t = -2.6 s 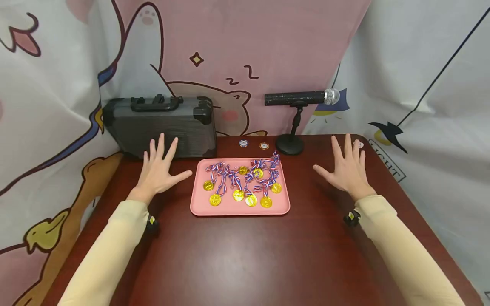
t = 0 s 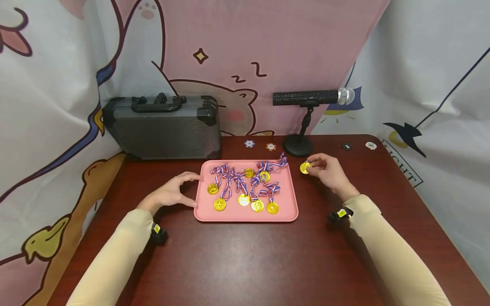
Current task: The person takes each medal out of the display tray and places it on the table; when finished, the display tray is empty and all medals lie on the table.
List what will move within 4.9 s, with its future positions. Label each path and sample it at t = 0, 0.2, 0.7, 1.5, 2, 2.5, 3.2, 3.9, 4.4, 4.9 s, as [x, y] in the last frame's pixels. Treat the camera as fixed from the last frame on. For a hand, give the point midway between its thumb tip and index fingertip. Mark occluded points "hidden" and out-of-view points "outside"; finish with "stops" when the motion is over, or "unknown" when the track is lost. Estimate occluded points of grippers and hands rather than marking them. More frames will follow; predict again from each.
gold medal with striped ribbon: [305, 168] [300, 177] stops
gold medal with striped ribbon: [265, 177] [265, 177] [265, 177] [265, 176] [265, 175] [269, 172] [315, 146] [318, 166] [310, 176] [309, 178]
right hand: [313, 165] [307, 174] [306, 171] [268, 173] [266, 176] [274, 169] [321, 143] [325, 164] [317, 174] [316, 175]

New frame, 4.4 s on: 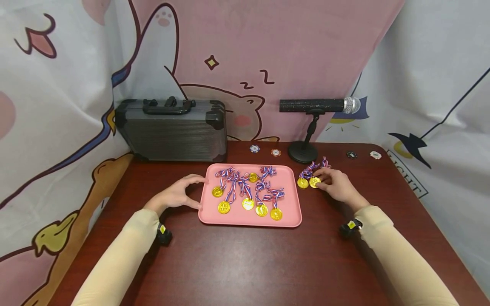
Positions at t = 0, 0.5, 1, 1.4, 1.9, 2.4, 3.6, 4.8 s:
gold medal with striped ribbon: [276, 214] [276, 214] [276, 214] [276, 214] [276, 213] [281, 209] [331, 175] hidden
right hand: [321, 181] [320, 181] [298, 189] [283, 207] [277, 214] [281, 208] [337, 173] [315, 176]

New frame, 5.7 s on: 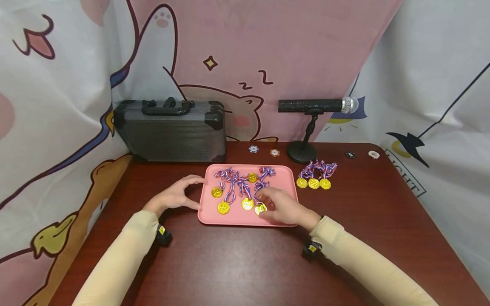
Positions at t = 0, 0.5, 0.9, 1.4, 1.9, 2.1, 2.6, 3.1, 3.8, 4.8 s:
gold medal with striped ribbon: [261, 209] [267, 207] [285, 186] [332, 157] [343, 173] [338, 181] [336, 185] stops
gold medal with striped ribbon: [247, 204] [247, 204] [247, 204] [247, 204] [247, 204] [247, 204] [247, 204] [247, 204] [247, 204] [257, 198]
right hand: [262, 208] [269, 204] [290, 183] [340, 152] [352, 169] [346, 178] [342, 182] [335, 173] [265, 192] [260, 199]

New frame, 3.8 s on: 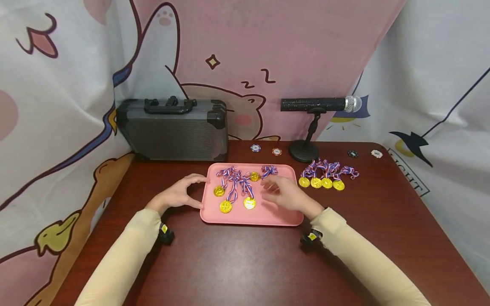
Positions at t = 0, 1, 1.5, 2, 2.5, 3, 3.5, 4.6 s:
gold medal with striped ribbon: [250, 203] [259, 198] [300, 169] [310, 188] [308, 202] stops
gold medal with striped ribbon: [254, 177] [254, 177] [254, 177] [254, 177] [254, 177] [254, 177] [254, 177] [259, 191]
right hand: [267, 191] [263, 199] [306, 167] [317, 186] [315, 200] [315, 197] [274, 184] [261, 193]

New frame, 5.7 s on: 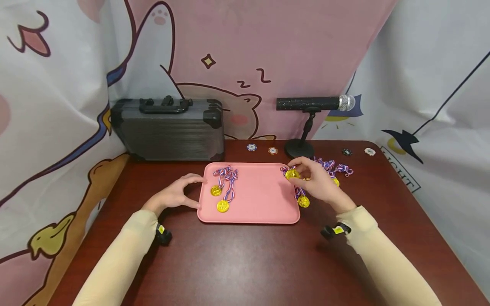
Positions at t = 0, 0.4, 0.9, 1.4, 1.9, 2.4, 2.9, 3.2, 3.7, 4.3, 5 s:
gold medal with striped ribbon: [292, 174] [325, 176] [318, 194] [317, 199] stops
gold medal with striped ribbon: [223, 206] [223, 206] [223, 206] [223, 206] [223, 206] [223, 206] [223, 206] [223, 206] [223, 206] [230, 202] [293, 167]
right hand: [294, 174] [329, 175] [323, 191] [321, 196] [322, 197] [320, 199] [317, 189] [276, 189] [227, 202] [233, 203] [300, 164]

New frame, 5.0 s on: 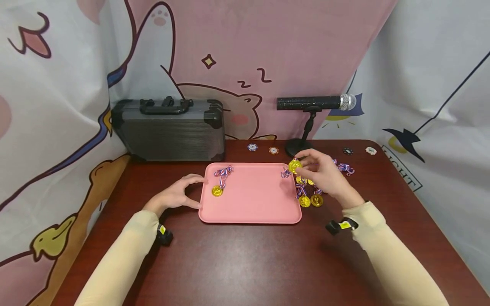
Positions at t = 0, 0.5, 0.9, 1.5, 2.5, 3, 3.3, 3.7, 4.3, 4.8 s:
gold medal with striped ribbon: [295, 167] [341, 167] [335, 191] [331, 204] stops
gold medal with striped ribbon: [217, 191] [217, 191] [217, 191] [217, 191] [217, 191] [217, 191] [218, 192] [222, 194] [259, 183] [319, 164]
right hand: [301, 164] [347, 165] [342, 189] [336, 196] [243, 189] [222, 190] [221, 194] [226, 196] [266, 179] [326, 162]

